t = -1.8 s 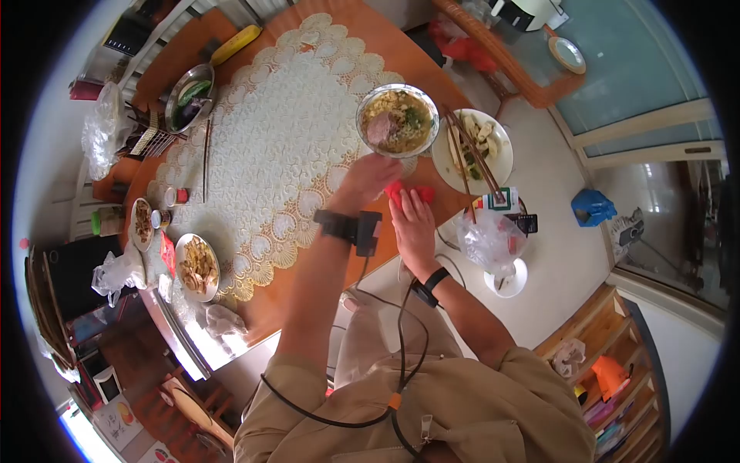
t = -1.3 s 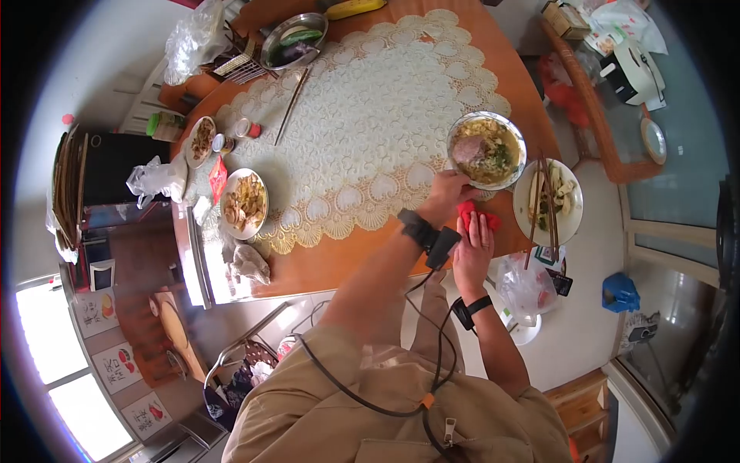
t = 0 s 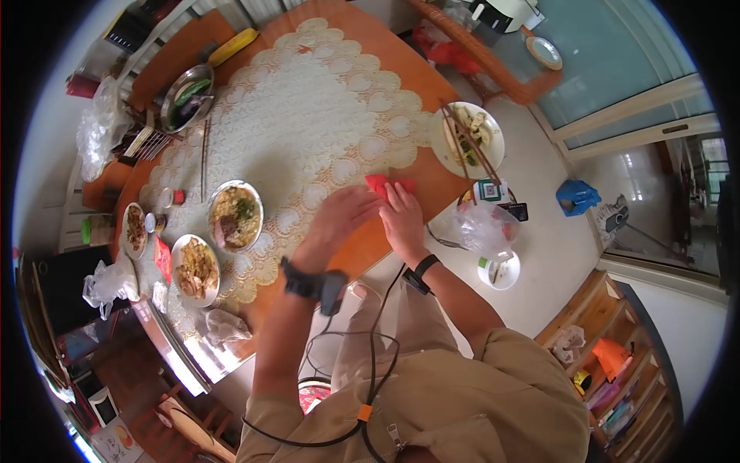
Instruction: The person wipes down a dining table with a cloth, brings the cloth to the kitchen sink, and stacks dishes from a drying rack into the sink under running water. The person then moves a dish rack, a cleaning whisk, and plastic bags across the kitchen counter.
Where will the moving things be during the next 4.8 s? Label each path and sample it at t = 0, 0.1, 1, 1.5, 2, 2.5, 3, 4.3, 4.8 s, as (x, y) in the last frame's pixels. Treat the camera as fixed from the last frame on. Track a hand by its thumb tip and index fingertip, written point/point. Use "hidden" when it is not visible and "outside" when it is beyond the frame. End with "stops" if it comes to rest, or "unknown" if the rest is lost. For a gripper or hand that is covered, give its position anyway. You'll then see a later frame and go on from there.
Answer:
red cloth: (388, 186) (392, 183) (456, 127) (426, 67) (381, 193) (533, 140) (437, 128) (351, 30) (423, 159)
white plate of food with chopsticks: (467, 140) (467, 140) (371, 120) (314, 150) stops
left hand: (360, 195)/(371, 188) (408, 171)/(417, 165) (361, 149)/(363, 147) (308, 186)/(311, 182) (311, 208)/(318, 210) (314, 240)/(314, 239) (340, 252)/(305, 228) (351, 243)/(305, 221) (345, 244)/(309, 226)
right hand: (388, 211)/(381, 193) (390, 215)/(387, 204) (456, 151)/(447, 134) (426, 83)/(419, 68) (398, 219)/(379, 200) (533, 129)/(530, 125) (427, 144)/(416, 122) (343, 41)/(334, 34) (422, 183)/(405, 171)

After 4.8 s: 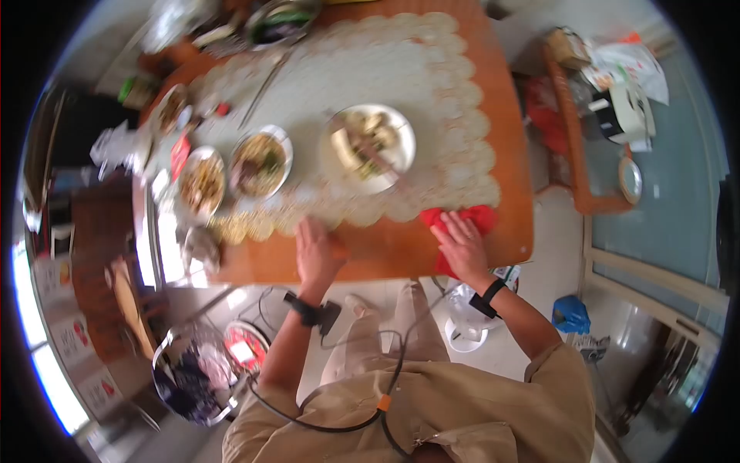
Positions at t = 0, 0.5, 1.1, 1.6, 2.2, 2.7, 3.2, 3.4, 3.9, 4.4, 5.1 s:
red cloth: (459, 225) (333, 272) (251, 342) (246, 232) (272, 275) (497, 248) (533, 277) (441, 296) (222, 354) (211, 380) (195, 377)
left hand: (343, 252)/(320, 217) (284, 365)/(273, 353) (271, 376)/(263, 369) (280, 376)/(274, 369) (282, 357)/(275, 347) (317, 343)/(310, 329) (328, 341)/(316, 328) (312, 348)/(301, 336) (231, 368)/(228, 356) (210, 381)/(207, 372) (190, 384)/(192, 385)
right hand: (443, 244)/(436, 224) (322, 289)/(305, 274) (250, 337)/(243, 322) (248, 255)/(241, 236) (286, 293)/(274, 283) (495, 272)/(492, 251) (536, 260)/(540, 246) (429, 282)/(432, 269) (207, 337)/(204, 338) (196, 380)/(198, 375) (189, 371)/(192, 373)

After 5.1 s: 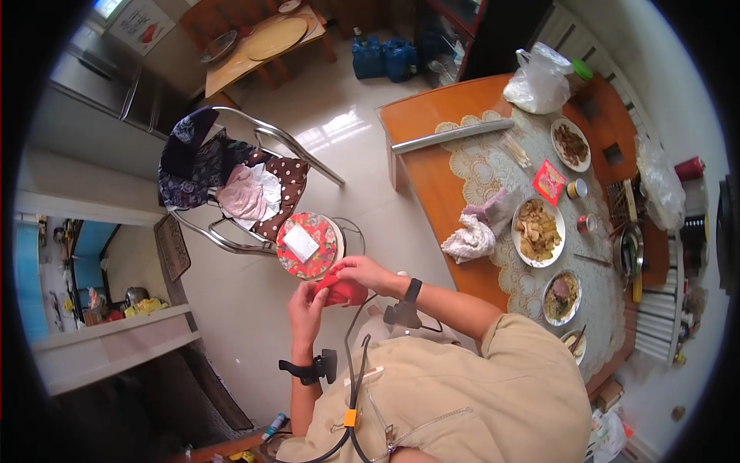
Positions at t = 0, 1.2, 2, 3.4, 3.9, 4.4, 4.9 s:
red cloth: (340, 289) (231, 326) (160, 323) (93, 252) (84, 256) (81, 253) (76, 264)
left hand: (326, 286)/(321, 285) (182, 377)/(185, 377) (127, 339)/(127, 338) (81, 267)/(81, 266) (69, 272)/(71, 270) (67, 260)/(68, 259) (65, 271)/(65, 272)
right hand: (339, 272)/(331, 270) (223, 319)/(224, 317) (144, 311)/(147, 310) (68, 252)/(68, 253) (67, 249)/(69, 249) (68, 252)/(67, 254) (64, 267)/(65, 268)

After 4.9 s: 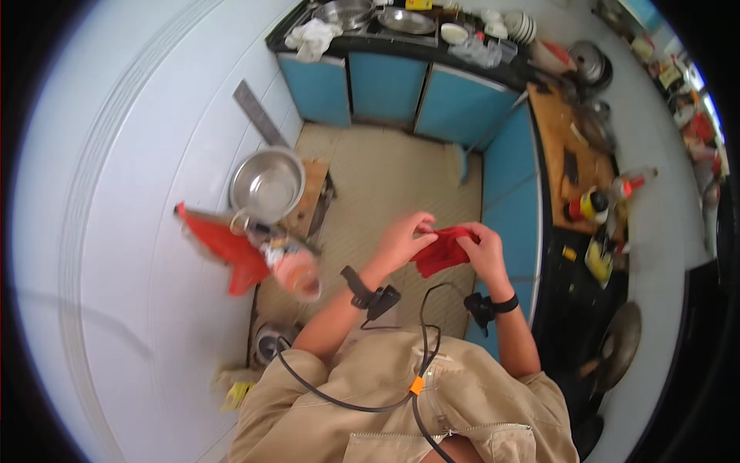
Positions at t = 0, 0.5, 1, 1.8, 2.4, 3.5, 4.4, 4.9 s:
red cloth: (443, 250) (445, 101) (413, 9) (406, 28) stops
small white bowl of pale food: hidden (455, 32) (455, 32) (455, 32) (457, 20) (557, 113) (554, 101) (554, 101)
clear plastic bag: (476, 51) (476, 51) (476, 51) (476, 51) (476, 51) (476, 51) (478, 47) (496, 37)
left hand: (435, 227)/(433, 214) (428, 78)/(421, 84) outside outside (398, 18)/(396, 18) (406, 9)/(408, 17) (410, 4)/(411, 11) (443, 8)/(444, 14)
right hand: (461, 232)/(457, 227) (451, 56)/(445, 52) outside (447, 27)/(450, 35) (458, 21)/(461, 23) (551, 115)/(549, 120) (474, 40)/(488, 33) (510, 23)/(511, 23)

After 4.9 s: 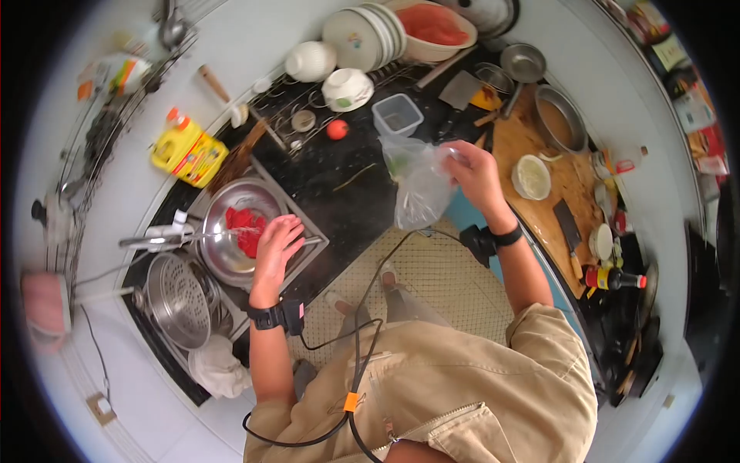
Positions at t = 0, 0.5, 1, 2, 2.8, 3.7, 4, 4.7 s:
clear plastic bag: (419, 181) (582, 187) (570, 204) stops
clear square plastic container: (397, 117) (397, 117) (397, 117) (561, 137) (519, 137) stops
white bowl with green pattern: (347, 89) (347, 89) (347, 89) (347, 89) (347, 89) (347, 89) (344, 89) (245, 232)
left hand: (285, 219)/(292, 214) (331, 196)/(336, 194) (310, 224)/(312, 221) (309, 232)/(312, 233) (265, 254)/(272, 252) (253, 265)/(260, 261) (276, 233)/(281, 232) (249, 275)/(248, 270)
right hand: (448, 157)/(444, 149) (625, 183)/(624, 178) (517, 149)/(527, 131) (564, 146)/(568, 145) (355, 191)/(347, 172) (360, 120)/(375, 111) (353, 77)/(352, 84) (257, 238)/(251, 234)

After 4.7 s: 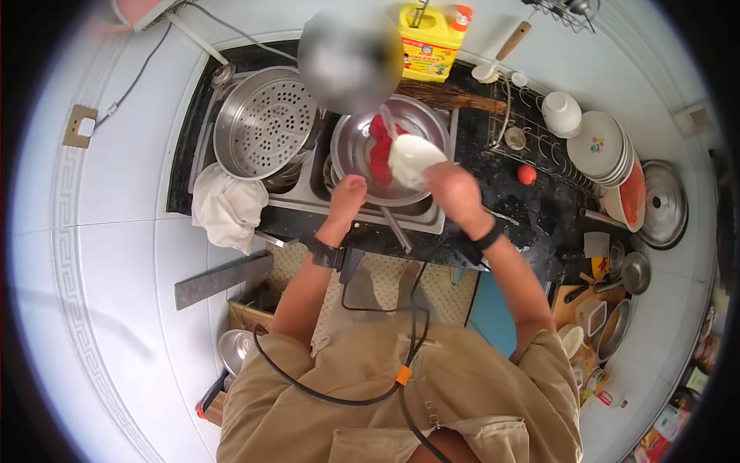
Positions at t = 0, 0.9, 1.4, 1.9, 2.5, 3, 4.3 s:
white bowl with green pattern: (416, 161) (393, 169) stops
white plate with red flowers: hidden (624, 167) (619, 165) (612, 158) (606, 153) (653, 158) (417, 164)
left hand: (364, 184)/(365, 178) (444, 189)/(445, 185) (591, 172)/(585, 164) (626, 170)/(613, 149) (616, 162)/(609, 150) (615, 163)/(605, 144) (415, 193)/(423, 184)
right hand: (428, 182)/(428, 174) (614, 175)/(631, 169) (628, 147)/(635, 147) (627, 160)/(626, 151) (625, 163)/(631, 154) (680, 183)/(687, 172) (422, 187)/(454, 144)

